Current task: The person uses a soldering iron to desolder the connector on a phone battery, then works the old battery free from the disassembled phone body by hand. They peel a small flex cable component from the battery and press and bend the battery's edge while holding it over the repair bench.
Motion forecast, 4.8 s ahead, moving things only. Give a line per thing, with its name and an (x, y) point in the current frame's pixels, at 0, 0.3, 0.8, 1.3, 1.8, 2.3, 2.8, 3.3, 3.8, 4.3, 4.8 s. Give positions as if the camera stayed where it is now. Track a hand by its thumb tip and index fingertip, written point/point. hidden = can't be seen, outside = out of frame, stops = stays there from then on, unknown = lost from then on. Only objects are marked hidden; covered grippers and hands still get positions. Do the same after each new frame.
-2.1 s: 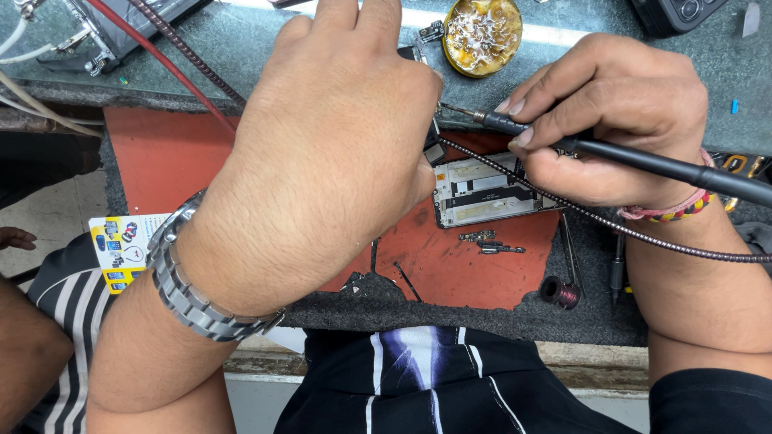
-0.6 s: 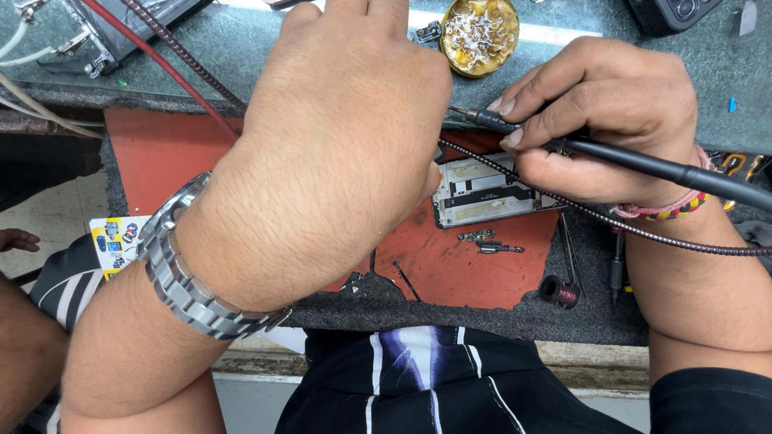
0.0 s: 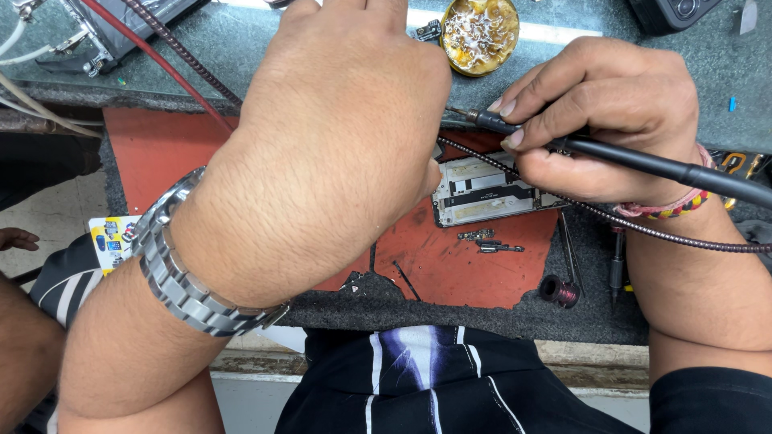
black soldering iron: (607, 151) (603, 151) (605, 148) (611, 148) (618, 122) (620, 136) (565, 116) (561, 89) (562, 96) (524, 111) (527, 114)
black Mi phone battery: hidden hidden hidden hidden hidden (422, 142) (340, 102) (339, 71) (344, 63) (337, 62) (346, 63)
left hand: (420, 165)/(397, 113) (413, 161)/(393, 113) (416, 160)/(394, 112) (422, 165)/(399, 119) (427, 169)/(404, 119) (405, 177)/(399, 130) (341, 168)/(366, 99) (345, 156)/(359, 81) (340, 152)/(336, 106) (326, 135)/(322, 110) (321, 136)/(312, 116)
right hand: (517, 154)/(526, 137) (515, 153)/(524, 137) (518, 154)/(525, 137) (523, 152)/(531, 136) (538, 101)/(555, 99) (533, 109)/(554, 108) (490, 100)/(509, 92) (491, 76)/(503, 68) (481, 79)/(495, 73) (457, 110)/(459, 89) (460, 119)/(459, 97)

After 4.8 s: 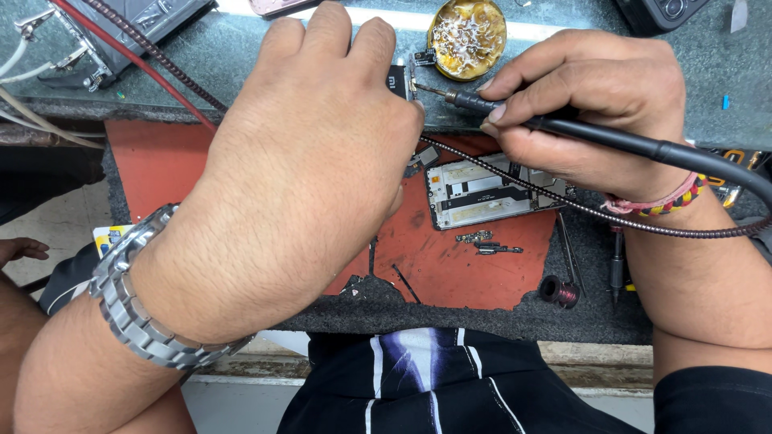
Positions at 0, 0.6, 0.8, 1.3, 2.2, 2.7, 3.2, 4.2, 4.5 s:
black soldering iron: (578, 130) (672, 117) (701, 108) (745, 93) (719, 98) (741, 81) outside outside outside
black Mi phone battery: (394, 84) (476, 70) (490, 56) (529, 27) (502, 45) (490, 42) outside outside outside
left hand: (368, 157)/(359, 138) (438, 170)/(464, 105) (450, 158)/(481, 94) (461, 137)/(505, 69) (454, 150)/(491, 85) (439, 155)/(492, 72) (446, 148)/(514, 36) (436, 88)/outside (418, 76)/outside
right hand: (505, 135)/(506, 113) (578, 126)/(582, 104) (597, 121)/(602, 97) (622, 102)/(636, 75) (606, 109)/(612, 84) (616, 56)/(650, 51) (671, 47)/(712, 22) outside outside

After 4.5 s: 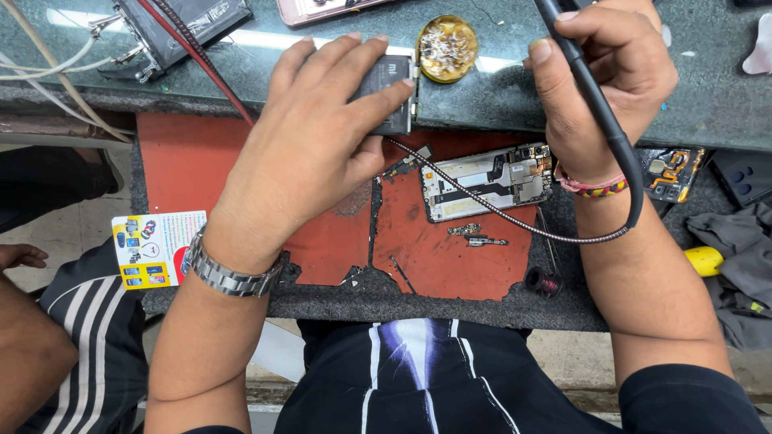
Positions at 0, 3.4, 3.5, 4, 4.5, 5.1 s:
black Mi phone battery: (381, 87) (380, 69) (380, 69) (412, 197) (452, 270) (448, 274)
left hand: (373, 142)/(401, 83) (269, 147)/(225, 85) (345, 163)/(325, 84) (403, 201)/(404, 165) (466, 271)/(453, 248) (465, 271)/(451, 259)
right hand: (546, 46)/(567, 35) (492, 237)/(496, 218) (495, 237)/(499, 218) (523, 255)/(535, 240) (526, 273)/(538, 250) (508, 269)/(506, 251)

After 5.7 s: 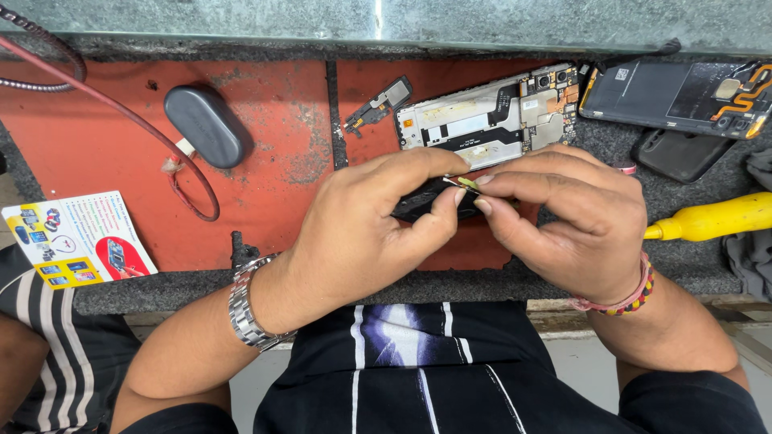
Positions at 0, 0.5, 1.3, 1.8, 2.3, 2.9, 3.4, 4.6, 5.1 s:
black Mi phone battery: (428, 200) (447, 218) (462, 221) (435, 217) (416, 210) (426, 209) (420, 209) (439, 230) (447, 228)
left hand: (458, 197)/(461, 174) (446, 227)/(443, 210) (468, 222)/(465, 200) (458, 212)/(449, 203) (436, 197)/(429, 185) (448, 203)/(440, 189) (447, 204)/(442, 191) (467, 231)/(467, 207) (466, 235)/(464, 210)
right hand: (485, 198)/(492, 183) (470, 223)/(477, 208) (497, 206)/(498, 197) (510, 205)/(502, 191) (536, 265)/(521, 249) (487, 212)/(486, 201) (488, 195)/(500, 180) (474, 222)/(483, 194) (480, 222)/(480, 196)

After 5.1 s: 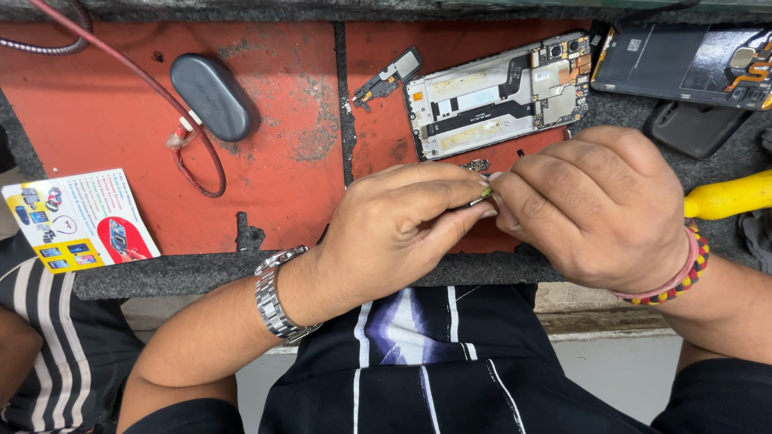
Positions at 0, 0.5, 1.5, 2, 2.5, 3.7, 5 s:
left hand: (484, 215)/(481, 188) (475, 209)/(476, 185) (474, 215)/(473, 197) (472, 212)/(472, 196) (464, 208)/(471, 190) (455, 199)/(461, 184) (467, 202)/(471, 185)
right hand: (498, 201)/(500, 171) (492, 199)/(500, 173) (492, 210)/(495, 185) (492, 211)/(496, 182) (490, 203)/(494, 183) (482, 202)/(489, 182) (501, 208)/(501, 192)

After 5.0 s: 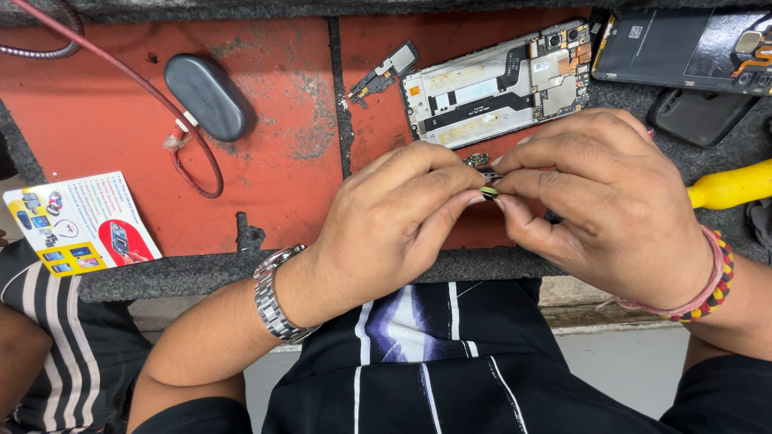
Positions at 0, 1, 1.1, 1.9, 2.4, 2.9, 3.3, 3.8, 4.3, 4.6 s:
black Mi phone battery: (485, 194) (460, 226) (448, 242) (423, 239) (443, 213) (434, 206) (436, 211) stops
left hand: (472, 198)/(476, 180) (437, 167)/(459, 139) (440, 178)/(471, 149) (442, 173)/(462, 186) (457, 196)/(463, 191) (463, 207)/(465, 190) (467, 213)/(468, 197) (468, 217)/(467, 203) (467, 212)/(470, 195) (465, 216)/(471, 198)
right hand: (508, 203)/(507, 186) (507, 258)/(537, 183) (509, 237)/(551, 174) (484, 215)/(480, 179) (486, 203)/(477, 178) (486, 202)/(487, 184) (494, 210)/(487, 199) stops

